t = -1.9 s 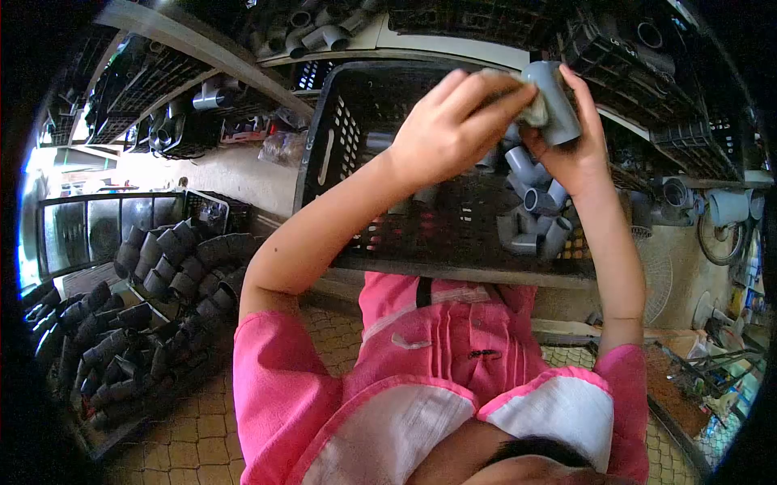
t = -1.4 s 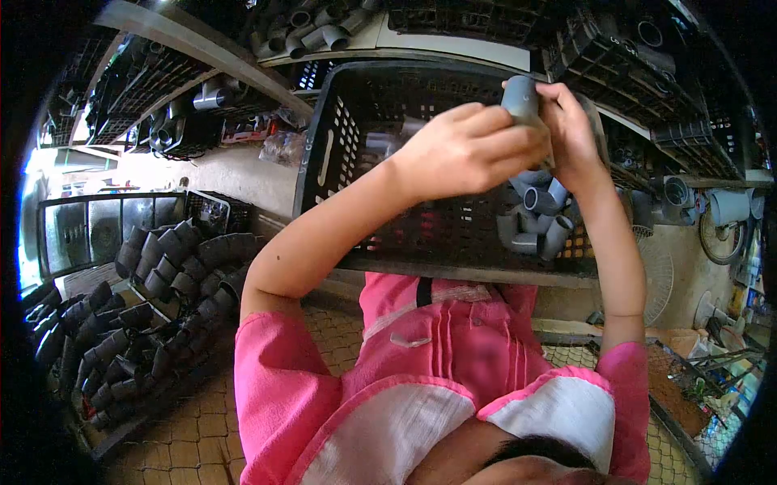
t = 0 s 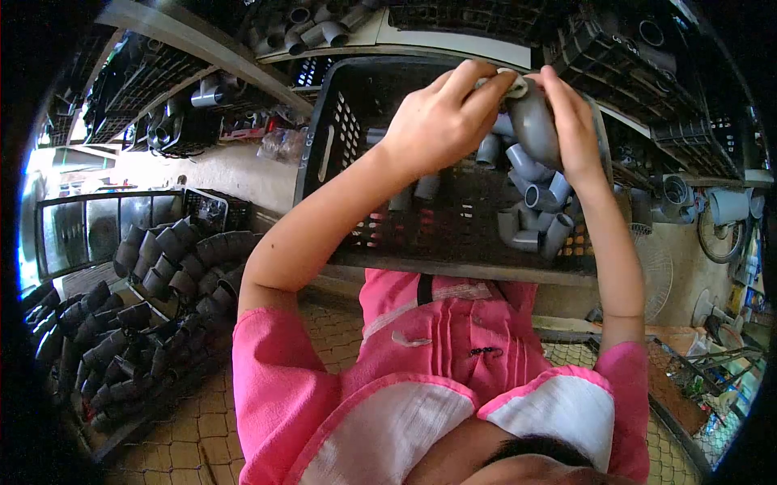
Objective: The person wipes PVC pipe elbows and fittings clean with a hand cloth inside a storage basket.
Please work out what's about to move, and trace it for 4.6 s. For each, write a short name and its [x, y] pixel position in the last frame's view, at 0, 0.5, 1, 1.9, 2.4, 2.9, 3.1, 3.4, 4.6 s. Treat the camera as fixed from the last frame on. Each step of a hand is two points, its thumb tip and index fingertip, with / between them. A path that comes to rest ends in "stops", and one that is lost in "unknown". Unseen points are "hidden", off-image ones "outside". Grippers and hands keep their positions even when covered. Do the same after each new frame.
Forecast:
pale green wiping cloth: [514, 85] [533, 120] [545, 139] [553, 145] [543, 131] [529, 116] [512, 92] [511, 92] [559, 155]
gray PVC elbow: [534, 119] [536, 144] [545, 113] [537, 111] [557, 116] [561, 102] [541, 122] [536, 118] [547, 102]
left hand: [491, 102]/[514, 75] [511, 131]/[539, 104] [509, 146]/[546, 125] [524, 145]/[551, 128] [534, 151]/[555, 123] [497, 127]/[540, 106] [480, 103]/[528, 80] [492, 108]/[519, 77] [529, 166]/[563, 140]
right hand: [551, 73]/[524, 81] [539, 75]/[509, 88] [550, 71]/[514, 70] [543, 75]/[553, 61] [574, 65]/[581, 58] [589, 61]/[529, 57] [580, 68]/[512, 62] [543, 96]/[518, 75] [597, 84]/[535, 62]

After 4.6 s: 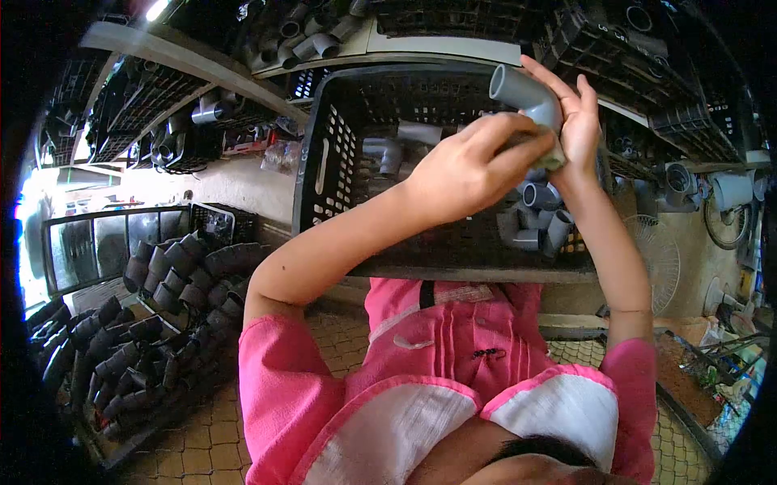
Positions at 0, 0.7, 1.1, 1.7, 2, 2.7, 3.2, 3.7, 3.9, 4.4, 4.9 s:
pale green wiping cloth: [548, 153] [499, 85] [532, 121] [529, 108] [506, 99] [496, 90] [528, 118] [525, 110] [519, 109] [533, 134] [538, 145]
gray PVC elbow: [534, 99] [534, 129] [527, 141] [524, 126] [533, 119] [527, 118] [526, 124] [528, 128] [540, 108] [532, 91] [539, 90]
left hand: [518, 166]/[549, 137] [498, 139]/[525, 114] [501, 139]/[530, 105] [506, 128]/[519, 100] [483, 118]/[511, 84] [478, 134]/[526, 120] [497, 145]/[541, 129] [494, 139]/[531, 124] [490, 132]/[524, 111] [492, 144]/[538, 122] [506, 149]/[553, 130]
right hand: [584, 76]/[519, 60] [591, 74]/[499, 70] [572, 81]/[510, 58] [530, 122]/[539, 49] [557, 97]/[569, 45] [531, 72]/[496, 82] [535, 86]/[500, 93] [527, 93]/[498, 95] [540, 83]/[503, 81] [566, 56]/[501, 76] [564, 68]/[507, 68]

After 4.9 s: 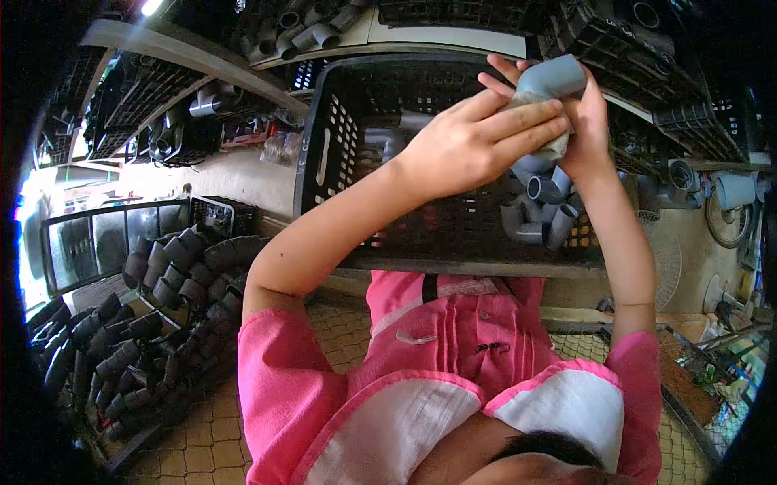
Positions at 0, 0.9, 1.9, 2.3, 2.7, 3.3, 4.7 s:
pale green wiping cloth: [546, 138] [552, 122] [522, 92] [516, 99] [481, 49] [480, 129] [483, 64]
gray PVC elbow: [546, 82] [559, 87] [546, 103] [542, 108] [519, 104] [521, 83] [531, 95]
left hand: [513, 141]/[562, 123] [501, 134]/[552, 106] [494, 116]/[526, 73] [508, 115]/[523, 74] [467, 68]/[477, 35] [487, 103]/[492, 93] [477, 104]/[518, 76]
right hand: [572, 61]/[515, 59] [582, 76]/[522, 60] [589, 59]/[530, 59] [560, 66]/[509, 74] [559, 53]/[498, 65] [533, 98]/[508, 54] [538, 102]/[520, 31]

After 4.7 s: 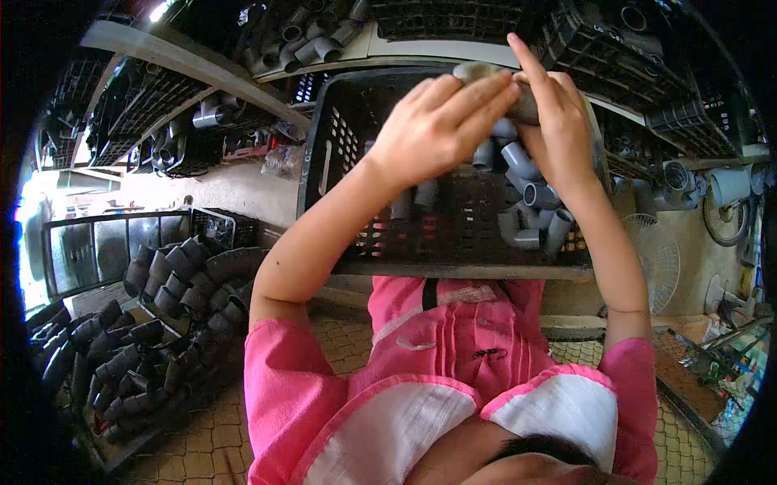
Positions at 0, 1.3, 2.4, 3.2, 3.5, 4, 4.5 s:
pale green wiping cloth: [476, 74] [464, 113] hidden hidden hidden [372, 7] [512, 108]
gray PVC elbow: [522, 102] [496, 142] [271, 5] [268, 32] hidden hidden hidden
gray PVC elbow: [520, 162] hidden hidden hidden [525, 170] [509, 142] [532, 83]
left hand: [471, 113]/[509, 85] [457, 107]/[485, 92] [270, 14]/[263, 38] [269, 36]/[253, 56] [247, 44]/[246, 57] outside [521, 106]/[510, 82]
right hand: [529, 109]/[509, 41] [470, 175]/[509, 115] [489, 197]/[486, 152] [496, 169]/[504, 144] [529, 177]/[522, 143] [504, 152]/[490, 121] [553, 63]/[521, 62]

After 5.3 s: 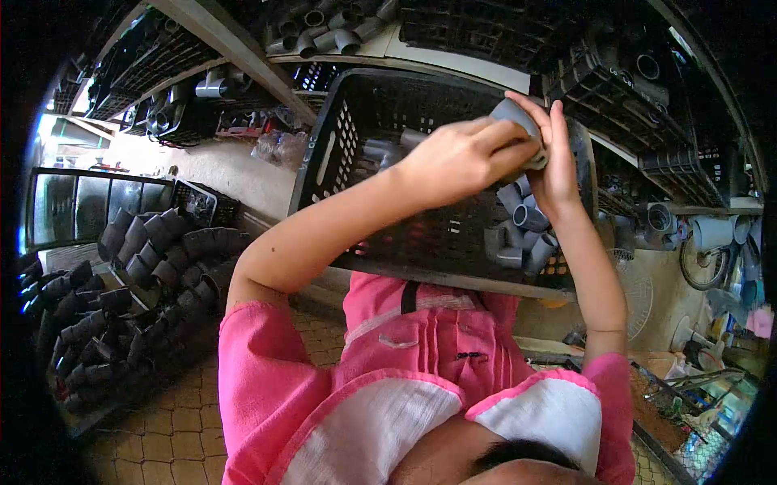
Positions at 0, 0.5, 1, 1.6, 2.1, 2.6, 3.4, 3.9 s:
pale green wiping cloth: [534, 158] [522, 112] [537, 170] [526, 164] [534, 166] [503, 107] [492, 99] [522, 139]
gray PVC elbow: [518, 125] [531, 148] [523, 133] [525, 130] [526, 132] [506, 131] [503, 129] [504, 109]
left hand: [504, 158]/[527, 140] [492, 132]/[520, 109] [504, 182]/[544, 174] [494, 161]/[531, 148] [502, 172]/[544, 161] [492, 119]/[507, 95] [485, 116]/[498, 92] [500, 152]/[524, 128]
right hand: [560, 102]/[506, 95] [582, 106]/[515, 93] [573, 99]/[504, 101] [550, 104]/[504, 104] [545, 104]/[502, 111] [535, 97]/[509, 92] [524, 101]/[504, 85] [527, 102]/[504, 87]

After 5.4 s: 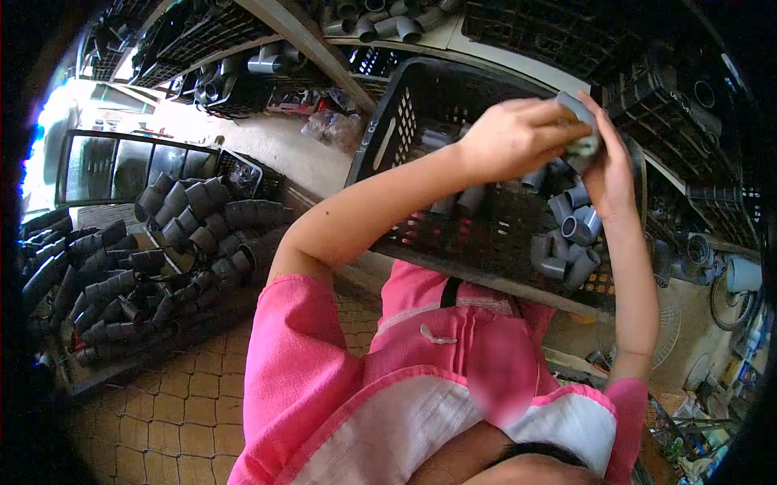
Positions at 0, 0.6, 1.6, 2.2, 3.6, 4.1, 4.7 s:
pale green wiping cloth: [583, 145] [585, 155] [563, 104] [571, 111] [578, 121] [549, 102] [566, 113]
gray PVC elbow: [579, 121] hidden [568, 142] [566, 139] [549, 105] [573, 114] [558, 138]
left hand: [558, 150]/[587, 133] [553, 159]/[588, 144] [548, 115]/[570, 93] [553, 122]/[573, 100] [555, 145]/[576, 116] [540, 119]/[545, 95] [558, 128]/[551, 120]

